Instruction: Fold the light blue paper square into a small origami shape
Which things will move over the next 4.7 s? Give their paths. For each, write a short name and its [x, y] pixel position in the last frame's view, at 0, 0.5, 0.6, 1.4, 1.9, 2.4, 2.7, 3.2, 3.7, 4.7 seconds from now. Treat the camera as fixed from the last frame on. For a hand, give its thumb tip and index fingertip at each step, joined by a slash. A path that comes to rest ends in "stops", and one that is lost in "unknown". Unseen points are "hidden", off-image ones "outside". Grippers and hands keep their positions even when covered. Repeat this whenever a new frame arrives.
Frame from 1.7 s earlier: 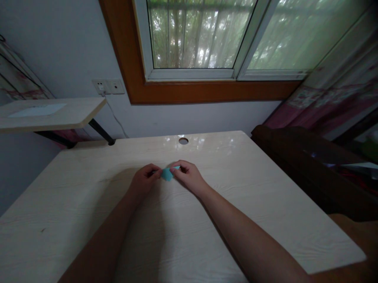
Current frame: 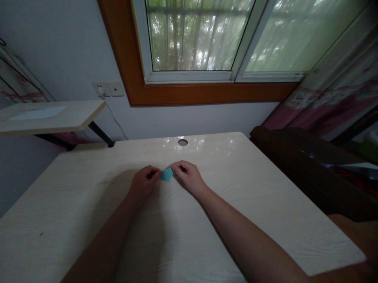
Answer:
left hand: [160, 172]/[160, 175] [156, 169]/[156, 172] [154, 168]/[155, 171] [167, 179]/[168, 168] [167, 178]/[168, 170] [163, 177]/[168, 170] [163, 175]/[164, 174] [159, 173]/[159, 165] [158, 171]/[157, 160] [156, 178]/[162, 170]
right hand: [173, 168]/[171, 170] [178, 164]/[177, 166] [180, 162]/[178, 165] [177, 165]/[176, 168] [176, 165]/[175, 169] [176, 166]/[174, 170] [174, 166]/[171, 171] [169, 175]/[167, 178] [170, 174]/[170, 162] [173, 174]/[168, 169]

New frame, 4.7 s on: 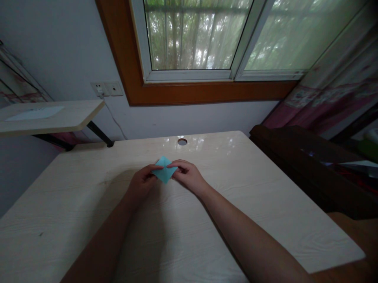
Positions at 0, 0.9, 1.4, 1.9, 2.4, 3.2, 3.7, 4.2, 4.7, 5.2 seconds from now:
light blue origami paper: [164, 170] [165, 165] [164, 162] [159, 169] [159, 169] [161, 172] stops
left hand: [155, 178]/[162, 169] [158, 170]/[158, 168] [156, 168]/[156, 167] [163, 177]/[157, 170] [160, 173]/[154, 174] [163, 175]/[161, 167] stops
right hand: [173, 173]/[168, 168] [171, 172]/[168, 168] [174, 166]/[172, 164] [168, 174]/[167, 172] [168, 176]/[167, 175] [168, 175]/[170, 176] stops

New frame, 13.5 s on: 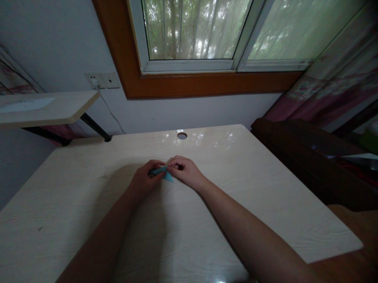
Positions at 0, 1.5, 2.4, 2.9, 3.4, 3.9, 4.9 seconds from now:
light blue origami paper: [165, 172] [166, 174] [162, 166] [165, 163] [166, 159] [161, 168] [159, 169]
left hand: [164, 173]/[163, 166] [165, 174]/[164, 162] [164, 170]/[159, 156] [163, 170]/[159, 156] [164, 171]/[161, 157] [163, 171]/[163, 169] [162, 170]/[162, 169]
right hand: [168, 169]/[167, 170] [167, 169]/[168, 170] [169, 164]/[170, 166] [172, 161]/[172, 163] [174, 159]/[174, 160] [168, 167]/[168, 168] [167, 169]/[166, 168]

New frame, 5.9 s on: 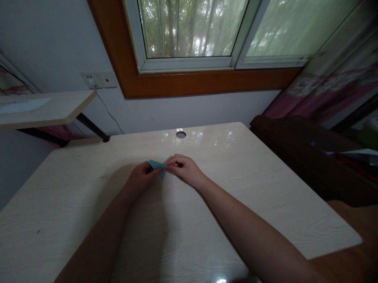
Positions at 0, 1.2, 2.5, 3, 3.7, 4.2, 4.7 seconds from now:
light blue origami paper: [159, 167] [159, 170] [166, 172] stops

